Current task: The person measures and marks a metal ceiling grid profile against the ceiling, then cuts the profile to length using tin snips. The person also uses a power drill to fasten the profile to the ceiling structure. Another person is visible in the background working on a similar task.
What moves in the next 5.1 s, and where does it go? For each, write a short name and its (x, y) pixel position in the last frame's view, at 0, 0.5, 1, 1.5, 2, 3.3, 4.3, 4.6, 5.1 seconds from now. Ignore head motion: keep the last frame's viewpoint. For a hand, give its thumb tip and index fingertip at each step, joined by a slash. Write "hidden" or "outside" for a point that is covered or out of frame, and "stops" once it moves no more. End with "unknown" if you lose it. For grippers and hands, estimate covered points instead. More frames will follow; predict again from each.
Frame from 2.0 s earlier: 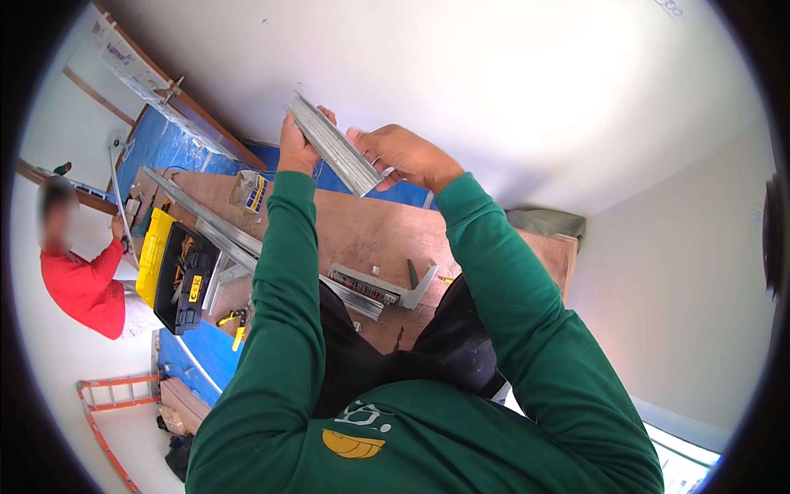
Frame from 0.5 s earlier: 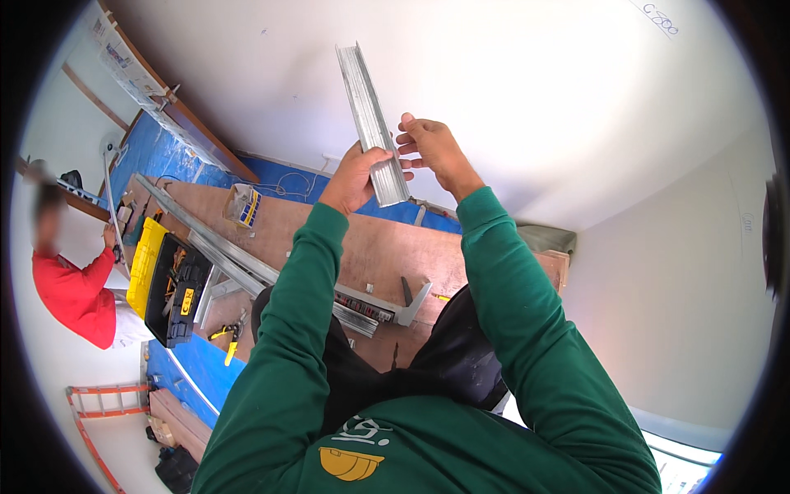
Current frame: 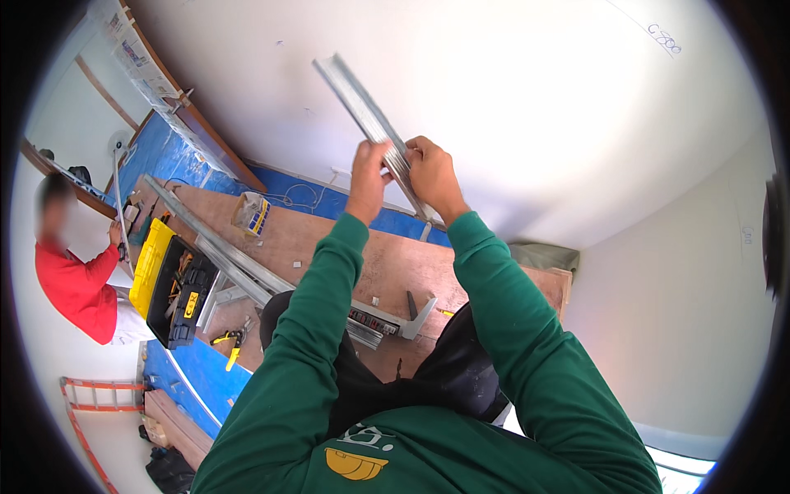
short metal ceiling profile: (370, 121) (349, 138) (361, 174) (319, 209) (344, 220) hidden hidden hidden hidden
yellow pencil: (446, 312) (446, 312) (446, 312) (454, 316) (470, 271) hidden hidden hidden hidden
left hand: (387, 142)/(389, 142) (375, 140)/(378, 140) (306, 97)/(328, 102) (326, 180)/(326, 180) (347, 221)/(345, 214) unknown
right hand: (408, 151)/(406, 148) (404, 155)/(402, 159) (393, 171)/(394, 183) (461, 320)/(464, 316) (467, 292)/(471, 287) unknown

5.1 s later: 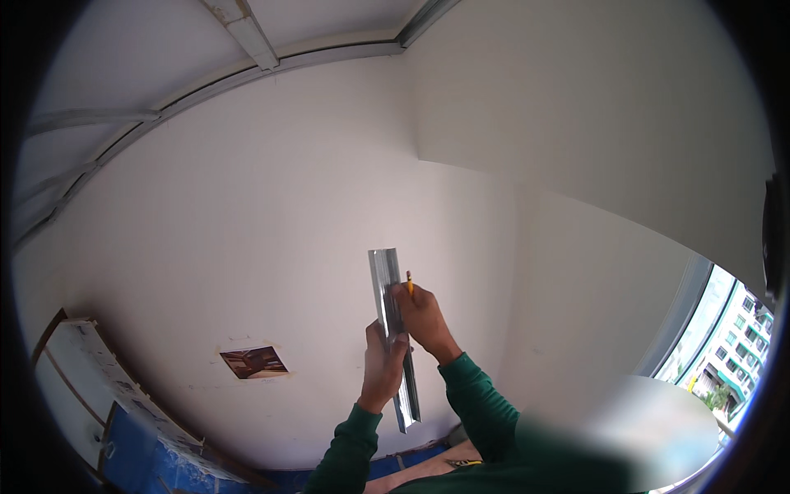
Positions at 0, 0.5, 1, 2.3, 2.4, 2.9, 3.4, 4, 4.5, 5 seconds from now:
short metal ceiling profile: (394, 336) (411, 217) outside (331, 105) (330, 108) (337, 89) (353, 62) (345, 24) outside outside
yellow pencil: (410, 287) (508, 223) (542, 168) (497, 146) (493, 146) (511, 120) (516, 94) (506, 47) (516, 78) (531, 97)
left hand: (401, 334)/(391, 326) (396, 267)/(388, 229) outside (293, 101)/(333, 78) (294, 103)/(336, 81) (333, 83)/(388, 70) (343, 75)/(382, 38) (346, 47)/outside outside outside
right hand: (399, 285)/(395, 302) (486, 215)/(471, 219) (526, 173)/(521, 177) (459, 147)/(460, 154) (456, 148)/(461, 155) (484, 118)/(484, 124) (488, 91)/(485, 91) (474, 40)/(471, 40) (493, 81)/(510, 68) (505, 104)/(512, 76)

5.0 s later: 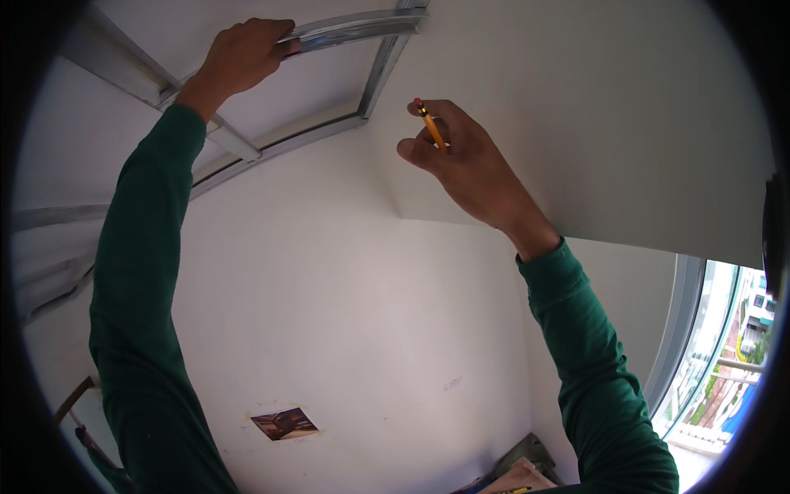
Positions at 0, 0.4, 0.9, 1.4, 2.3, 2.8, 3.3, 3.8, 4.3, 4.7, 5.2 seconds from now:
short metal ceiling profile: (296, 41) (296, 49) (302, 44) (214, 80) (243, 39) (233, 27) outside outside outside (219, 6) (239, 42)
yellow pencil: (433, 128) (440, 135) (368, 27) (361, 83) (352, 195) (397, 438) (376, 467) (354, 493) outside outside (389, 378)
left hand: (295, 41)/(283, 34) (303, 47)/(305, 37) (300, 43)/(290, 34) (161, 101)/(164, 72) (156, 96)/(150, 86) (153, 97)/(151, 76) (143, 93)/(134, 74) (142, 89)/(131, 67) (140, 86)/(135, 60) (143, 83)/(139, 60) (143, 86)/(169, 58)
right hand: (402, 145)/(419, 115) (396, 149)/(418, 119) (329, 16)/(327, 44) (319, 8)/(312, 37) (322, 202)/(332, 174) (383, 443)/(386, 444) outside outside outside outside (390, 388)/(389, 386)

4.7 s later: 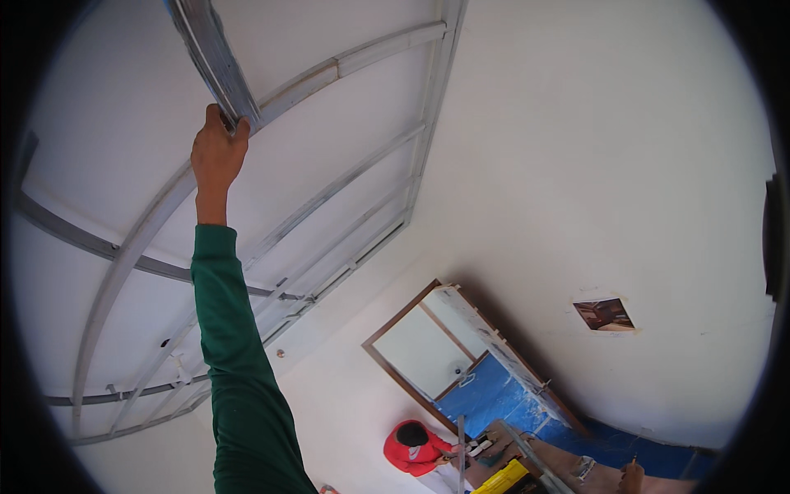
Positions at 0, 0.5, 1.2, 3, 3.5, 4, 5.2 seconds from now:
short metal ceiling profile: (207, 49) (248, 25) (268, 22) outside outside outside hidden
yellow pencil: (633, 462) (669, 346) hidden hidden hidden hidden hidden
left hand: (243, 120)/(225, 119) (251, 116)/(237, 92) (255, 99)/(238, 99) (244, 89)/(236, 93) (249, 76)/(226, 78) (251, 20)/(247, 21) (249, 22)/(246, 22)
right hand: (623, 461)/(625, 455) (662, 365)/(664, 360) unknown

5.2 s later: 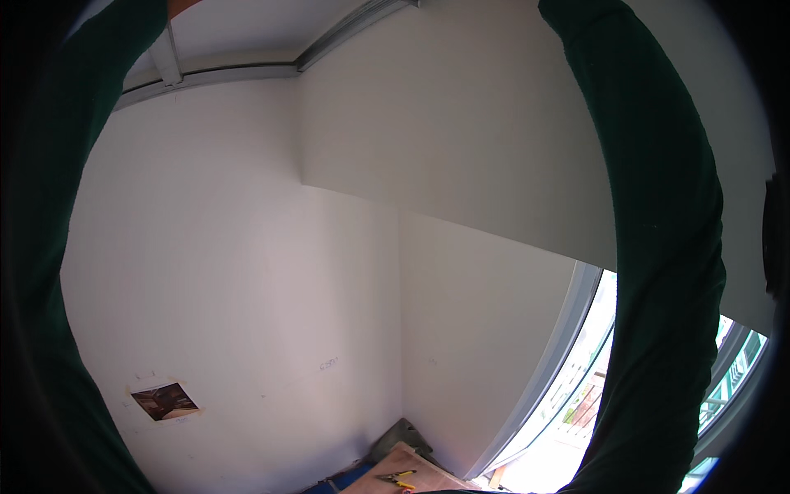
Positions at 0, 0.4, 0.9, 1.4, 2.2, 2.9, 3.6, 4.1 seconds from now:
short metal ceiling profile: hidden hidden outside outside outside outside (220, 227) (284, 434)
yellow pencil: hidden hidden hidden hidden hidden hidden (322, 170) (351, 415)
left hand: outside outside outside outside outside outside (241, 225)/(273, 207) (315, 434)/(332, 412)

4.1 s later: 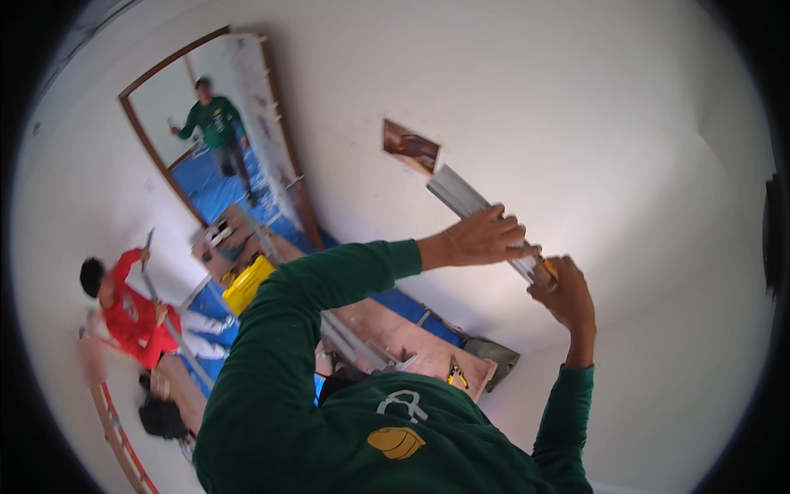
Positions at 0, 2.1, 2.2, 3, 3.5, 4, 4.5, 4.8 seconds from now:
short metal ceiling profile: (488, 222) (322, 366) (326, 365) (389, 335) (389, 311) (423, 312) (390, 307) (388, 305)
yellow pencil: (549, 268) (470, 386) (469, 387) (434, 366) (420, 365) stops
yellow-handled tin snips: (460, 367) (460, 367) (460, 367) (460, 367) (460, 367) (460, 367) (457, 355) (455, 324)
left hand: (507, 249)/(540, 251) (322, 381)/(311, 368) (323, 381)/(314, 368) (388, 344)/(384, 329) (410, 316)/(405, 308) (423, 318)/(419, 309) (413, 311)/(413, 297) (408, 308)/(409, 293)
right hand: (533, 291)/(543, 271) (475, 397)/(473, 401) (474, 401)/(472, 406) (436, 379)/(437, 379) (430, 372)/(436, 364) (474, 371)/(485, 368) (450, 367)/(452, 364) (444, 337)/(445, 330)

